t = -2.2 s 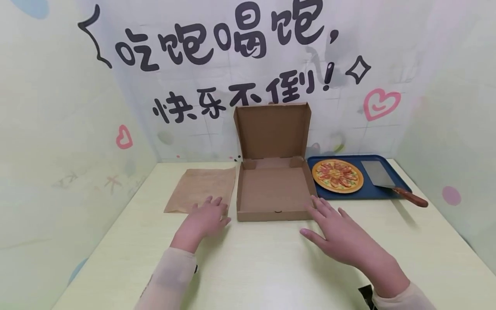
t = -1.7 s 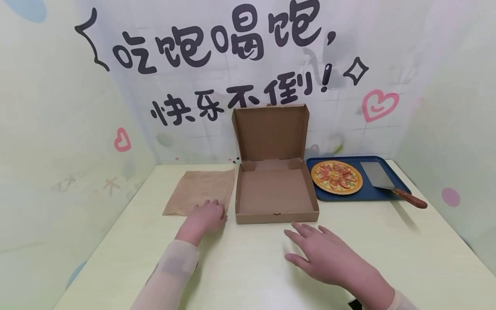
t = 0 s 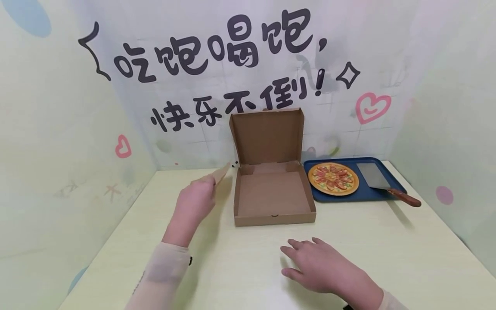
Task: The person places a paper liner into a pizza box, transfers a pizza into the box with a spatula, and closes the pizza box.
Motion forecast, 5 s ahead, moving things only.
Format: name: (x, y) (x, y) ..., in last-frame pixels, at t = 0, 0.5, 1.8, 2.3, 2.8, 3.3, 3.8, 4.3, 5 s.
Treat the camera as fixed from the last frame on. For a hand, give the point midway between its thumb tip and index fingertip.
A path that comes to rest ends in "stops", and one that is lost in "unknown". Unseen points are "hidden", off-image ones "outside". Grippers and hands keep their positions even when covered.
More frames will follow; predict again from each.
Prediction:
brown paper liner: (212, 177) (235, 180) (236, 191) (255, 187) (268, 188) (270, 193) stops
left hand: (206, 189) (231, 191) (247, 213) (221, 209) (221, 211) (223, 212) (225, 214) stops
right hand: (276, 262) (261, 233) (255, 205) (272, 200) (291, 199) (293, 202) (294, 206) (297, 208) (296, 212)

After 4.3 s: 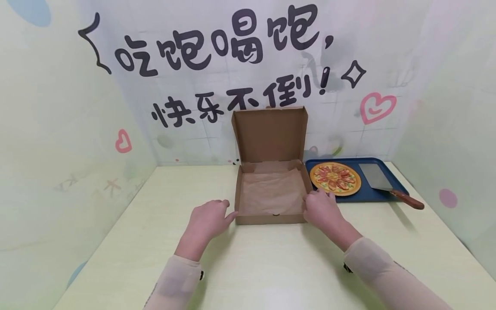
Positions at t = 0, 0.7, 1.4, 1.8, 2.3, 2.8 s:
right hand: (299, 208) (297, 212) (295, 213) (301, 204) (323, 195) (347, 196)

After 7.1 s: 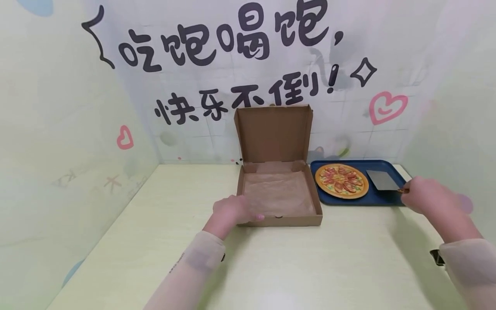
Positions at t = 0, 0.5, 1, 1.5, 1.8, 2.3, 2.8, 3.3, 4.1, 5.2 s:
metal spatula with wooden handle: hidden hidden (391, 192) (376, 208) (374, 216) (370, 214) (364, 212) (359, 209) (353, 202) (352, 197)

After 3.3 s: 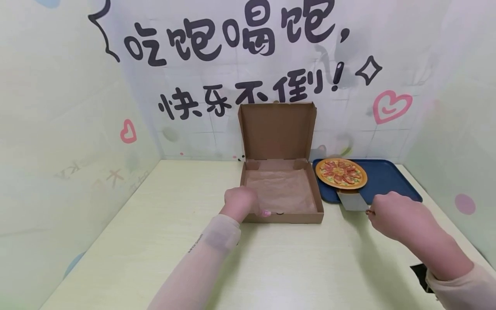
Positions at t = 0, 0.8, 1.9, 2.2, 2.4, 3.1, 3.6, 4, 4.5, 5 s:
round pizza: (341, 174) (341, 173) (341, 174) (341, 174) (341, 174) (343, 179) (346, 183) (346, 183) (346, 182) (351, 168)
metal spatula with wooden handle: (362, 207) (356, 200) (354, 195) (354, 195) (355, 194) (357, 201) (360, 205) (361, 204) (363, 201) (369, 190)
right hand: (366, 220) (360, 214) (352, 203) (353, 202) (353, 201) (358, 210) (360, 214) (360, 213) (362, 210) (368, 200)

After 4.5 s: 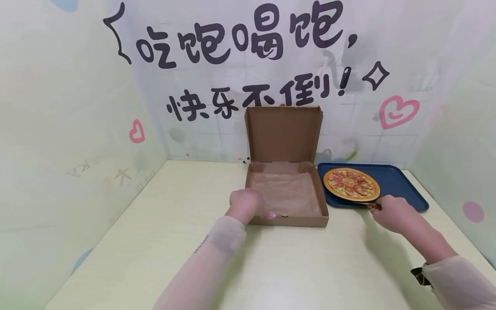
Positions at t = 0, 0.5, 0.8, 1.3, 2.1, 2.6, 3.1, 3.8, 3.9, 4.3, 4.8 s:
round pizza: (352, 185) (357, 172) (350, 172) (324, 175) (287, 186) (283, 187) stops
metal spatula with wooden handle: (369, 205) (376, 194) (370, 194) (348, 197) (309, 199) (306, 198) (309, 197) (311, 188) (313, 188) (313, 194) (318, 193)
right hand: (368, 214) (374, 204) (371, 204) (349, 203) (309, 204) (303, 203) (307, 198) (309, 179) (310, 178) (316, 174) (320, 169)

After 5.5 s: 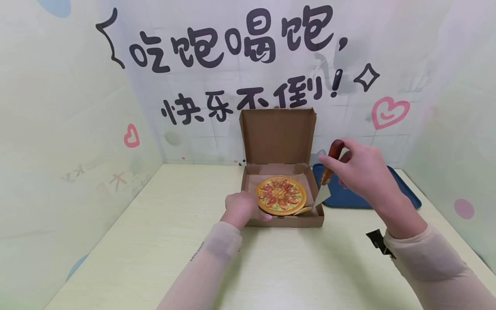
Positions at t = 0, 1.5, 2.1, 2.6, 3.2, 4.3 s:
metal spatula with wooden handle: (322, 194) (319, 195) (315, 196) (317, 200) (321, 219) (324, 231)
right hand: (319, 160) (318, 164) (314, 166) (320, 178) (341, 216) (345, 259)

